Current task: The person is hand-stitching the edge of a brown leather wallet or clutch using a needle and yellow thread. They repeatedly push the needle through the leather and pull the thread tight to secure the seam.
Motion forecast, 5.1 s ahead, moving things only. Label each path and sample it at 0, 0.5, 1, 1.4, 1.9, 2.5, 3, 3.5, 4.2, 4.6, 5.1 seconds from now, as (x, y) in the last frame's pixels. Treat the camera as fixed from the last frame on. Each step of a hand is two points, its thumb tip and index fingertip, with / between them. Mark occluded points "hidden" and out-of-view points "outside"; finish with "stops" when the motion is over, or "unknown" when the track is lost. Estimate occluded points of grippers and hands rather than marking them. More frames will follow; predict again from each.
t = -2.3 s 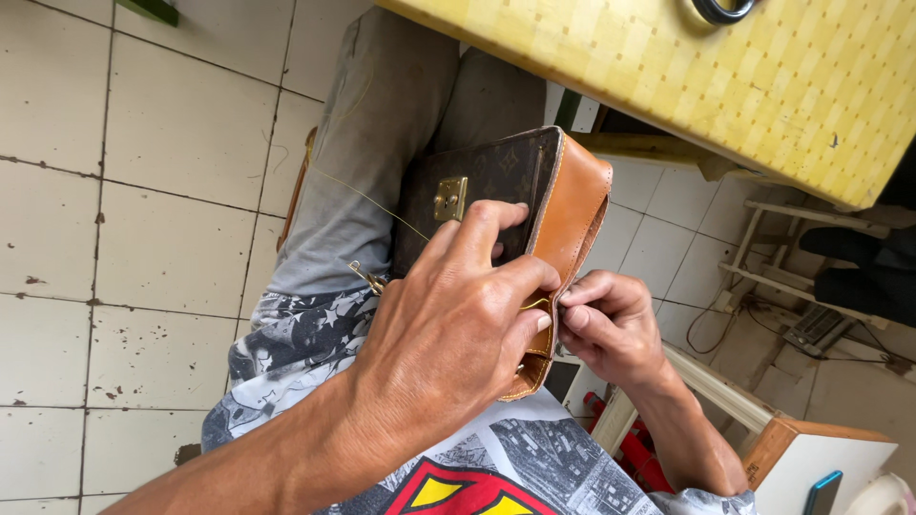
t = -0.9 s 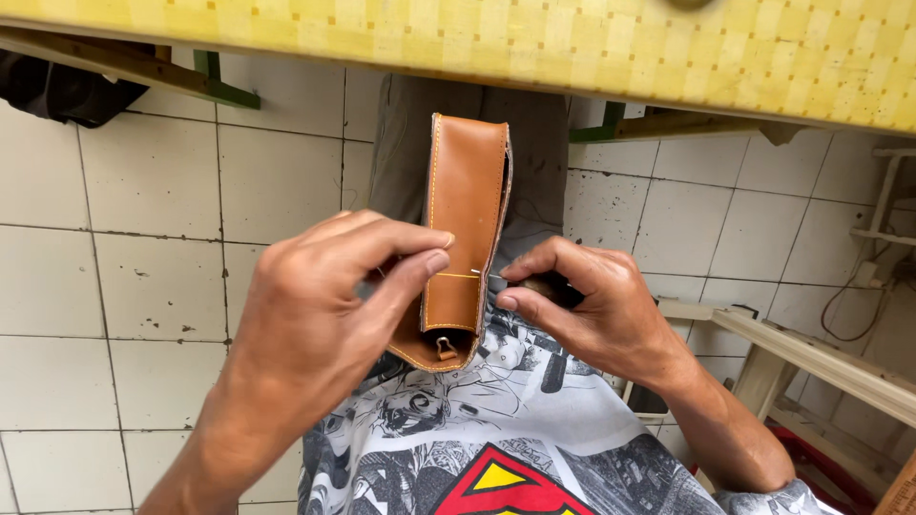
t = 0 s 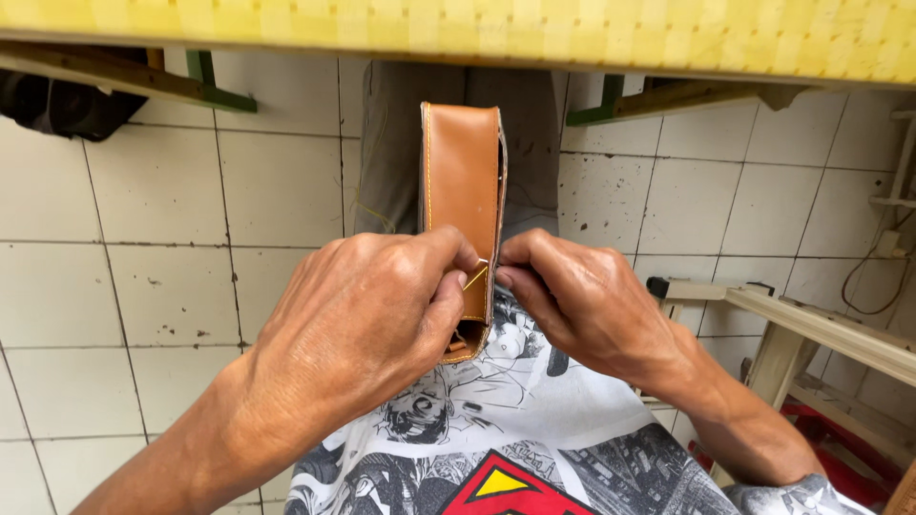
brown leather clutch bag: (462, 215) (438, 212) (421, 201) stops
stitching awl with wooden handle: (495, 263) (518, 268) (501, 259) (487, 252) (471, 243) (484, 255) (494, 258) (495, 262) (501, 267) (500, 258) (481, 252)
yellow thread: (474, 278) (453, 263) (419, 252) (462, 233) (409, 237) stops
left hand: (444, 280)/(453, 274) (434, 269)/(443, 279) (381, 273)/(410, 246) (384, 242)/(410, 245) (316, 244)/(348, 235) (316, 245)/(350, 231) (318, 241)/(353, 227) (321, 240)/(353, 223) (311, 238)/(343, 221) stops
right hand: (505, 276)/(510, 270) (468, 269)/(491, 248) (467, 253)/(464, 272) (535, 221)/(517, 240) (484, 240)/(463, 236) (472, 247)/(464, 250) (471, 252)/(461, 250) (471, 251)/(462, 249) (472, 256)/(467, 255) (473, 250)/(467, 248) (457, 248)/(448, 247)

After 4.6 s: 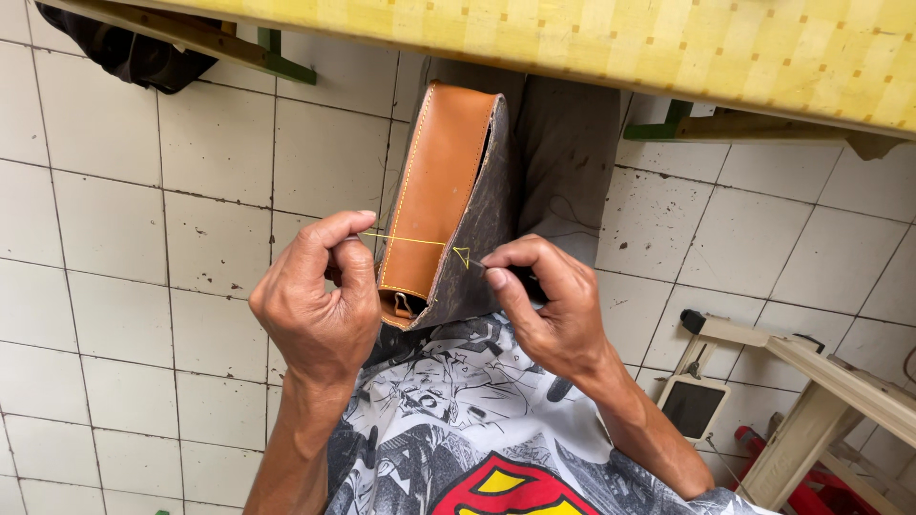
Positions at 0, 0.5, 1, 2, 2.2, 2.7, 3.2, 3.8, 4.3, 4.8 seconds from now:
brown leather clutch bag: (449, 206) (449, 206) (449, 206) (449, 206) (449, 207) (455, 206) (447, 207) (438, 206) (427, 206) (412, 217)
stitching awl with wooden handle: (521, 280) (503, 270) (518, 267) (546, 262) (510, 266) (559, 262) (545, 257) (521, 203) (515, 213) (516, 287)
yellow thread: (432, 243) (432, 243) (438, 243) (440, 243) (442, 249) (456, 250) (448, 250) (411, 210) (362, 222) hidden
left hand: (335, 232)/(368, 220) (333, 231)/(365, 218) (325, 228)/(357, 215) (418, 237)/(420, 223) (424, 242)/(433, 220) (424, 226)/(434, 225) (426, 235)/(402, 237) (381, 182)/(361, 223) (260, 178)/(210, 167) (377, 254)/(368, 203)
right hand: (495, 267)/(489, 264) (480, 262)/(471, 259) (511, 269)/(502, 267) (512, 268)/(529, 234) (466, 256)/(478, 248) (510, 264)/(523, 235) (481, 259)/(488, 246) (450, 195)/(477, 202) (445, 201)/(473, 209) (475, 286)/(487, 252)

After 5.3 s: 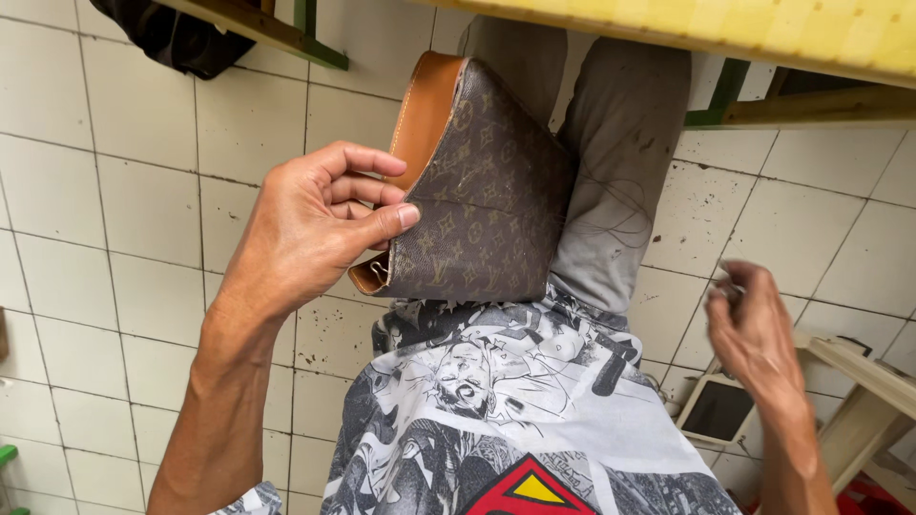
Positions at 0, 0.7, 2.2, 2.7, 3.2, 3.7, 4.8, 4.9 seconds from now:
brown leather clutch bag: (469, 189) (474, 175) (470, 191) (534, 223) (629, 236) (630, 236) (607, 234) (607, 233)
stitching awl with wooden handle: (728, 289) (443, 210) (487, 230) (610, 297) (761, 403) (767, 395) (732, 363) (730, 361)
yellow thread: hidden hidden (416, 224) (620, 344) stops
left hand: (417, 214)/(405, 175) (409, 208)/(389, 181) (410, 227)/(411, 169) (525, 286)/(542, 209) (646, 370)/(659, 322) (650, 359)/(659, 330) (624, 339)/(626, 315) (621, 335)/(623, 312)
right hand: (713, 289)/(727, 266) (451, 240)/(439, 201) (506, 255)/(482, 227) (597, 295)/(589, 280) (709, 367)/(710, 359) (711, 361)/(706, 352) (670, 336)/(669, 328) (674, 339)/(667, 323)

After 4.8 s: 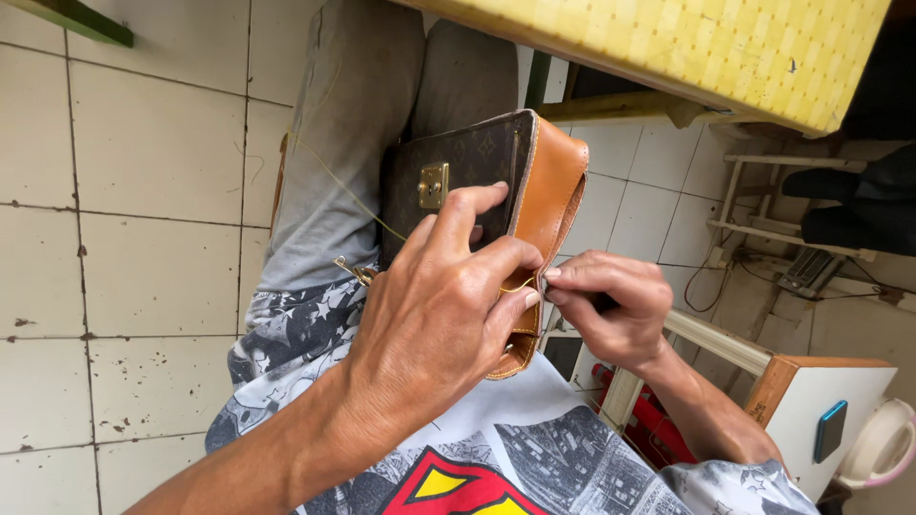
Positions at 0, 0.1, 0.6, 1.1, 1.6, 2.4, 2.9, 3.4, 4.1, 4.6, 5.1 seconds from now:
brown leather clutch bag: (501, 200) (500, 200) (495, 196) (499, 195) (489, 199) (479, 193) (468, 189) (462, 181) (489, 192) (489, 174) (420, 166)
stitching awl with wooden handle: (598, 300) (597, 299) (588, 293) (580, 286) (559, 270) (544, 260) (544, 266) (543, 268) hidden hidden hidden
yellow thread: (521, 285) (521, 285) (521, 285) (521, 285) (521, 285) (495, 227) (486, 243) (476, 250) (515, 258) (513, 237) (441, 223)
left hand: (527, 293)/(528, 270) (525, 289)/(525, 267) (518, 283)/(520, 259) (515, 280)/(513, 253) (504, 279)/(499, 251) (393, 236)/(398, 266) (454, 241)/(462, 233) (438, 264)/(444, 252) (480, 264)/(486, 265) (483, 241)/(484, 245) (416, 235)/(431, 221)
right hand: (551, 289)/(549, 282) (554, 291)/(545, 279) (548, 282)/(542, 271) (533, 276)/(533, 266) (520, 273)/(519, 264) (489, 268)/(501, 251) (487, 273)/(503, 255) (487, 274)/(499, 253) (526, 266)/(532, 271) (521, 251)/(517, 250) (474, 240)/(456, 258)

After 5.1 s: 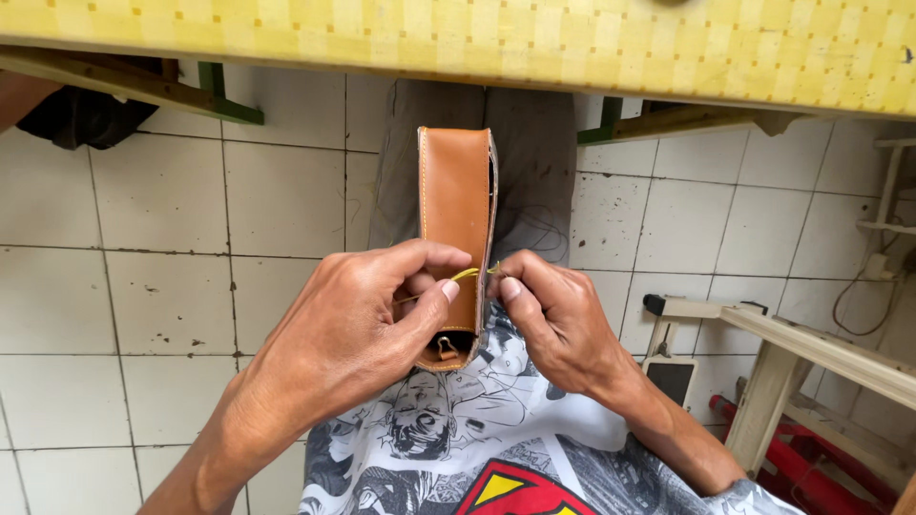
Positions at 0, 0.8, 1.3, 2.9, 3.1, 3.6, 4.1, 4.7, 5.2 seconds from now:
brown leather clutch bag: (455, 233) (455, 233) (455, 233) (455, 233) (455, 233) (455, 233) (418, 235) (406, 225) (454, 221)
stitching awl with wooden handle: hidden hidden (550, 283) hidden (665, 252) (502, 275) (522, 235) (508, 233) (593, 214)
yellow thread: (467, 273) (461, 257) (430, 264) (418, 266) (439, 261) (421, 261) (407, 258) (397, 242) (595, 285)
left hand: (447, 285)/(466, 268) (386, 257)/(406, 245) (344, 259)/(371, 248) (359, 281)/(374, 307) (362, 262)/(372, 288) (371, 267)/(385, 281) (397, 253)/(350, 269) (366, 232)/(351, 279) (451, 264)/(432, 194)
right hand: (508, 282)/(497, 297) (530, 248)/(509, 268) (520, 273)/(515, 263) unknown

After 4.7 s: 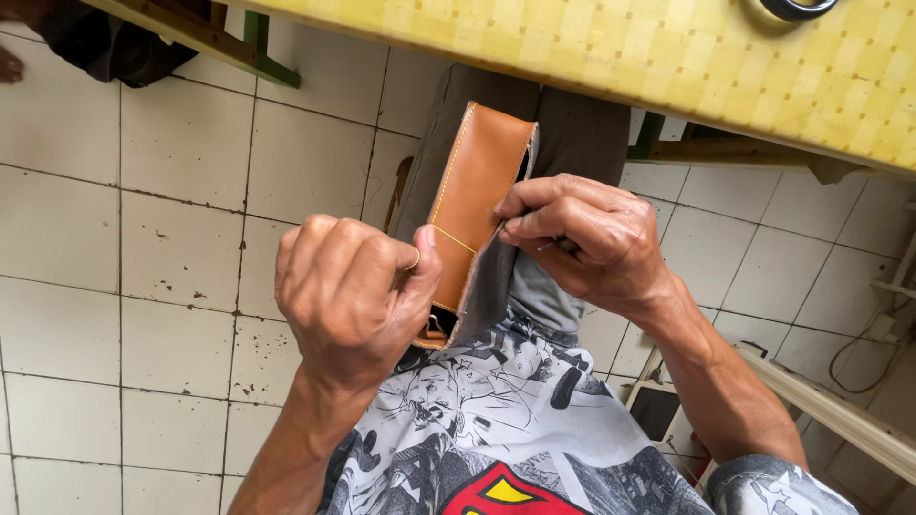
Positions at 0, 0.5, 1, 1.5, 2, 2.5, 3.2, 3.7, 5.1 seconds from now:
brown leather clutch bag: (472, 223) (519, 230) (584, 248) (595, 268) (641, 307) (634, 305) (624, 287) (602, 273) (588, 285)
stitching awl with wooden handle: (567, 246) (656, 240) (678, 260) (671, 283) (742, 331) (685, 272) (711, 274) (658, 260) (765, 277)
yellow thread: (452, 237) (646, 312) stops
left hand: (425, 223)/(403, 268) (506, 269)/(494, 193) (556, 268)/(553, 185) (637, 194)/(666, 167) (649, 254)/(682, 219) (640, 253)/(674, 220) (635, 278)/(665, 243) (615, 300)/(643, 252) (613, 270)/(614, 259)
right hand: (514, 227)/(521, 238) (583, 225)/(601, 225) (604, 267)/(667, 204) (627, 302)/(649, 213) (667, 327)/(704, 276) (708, 298)/(691, 266) (691, 283)/(680, 269) (686, 263)/(675, 265) (715, 282)/(715, 254)

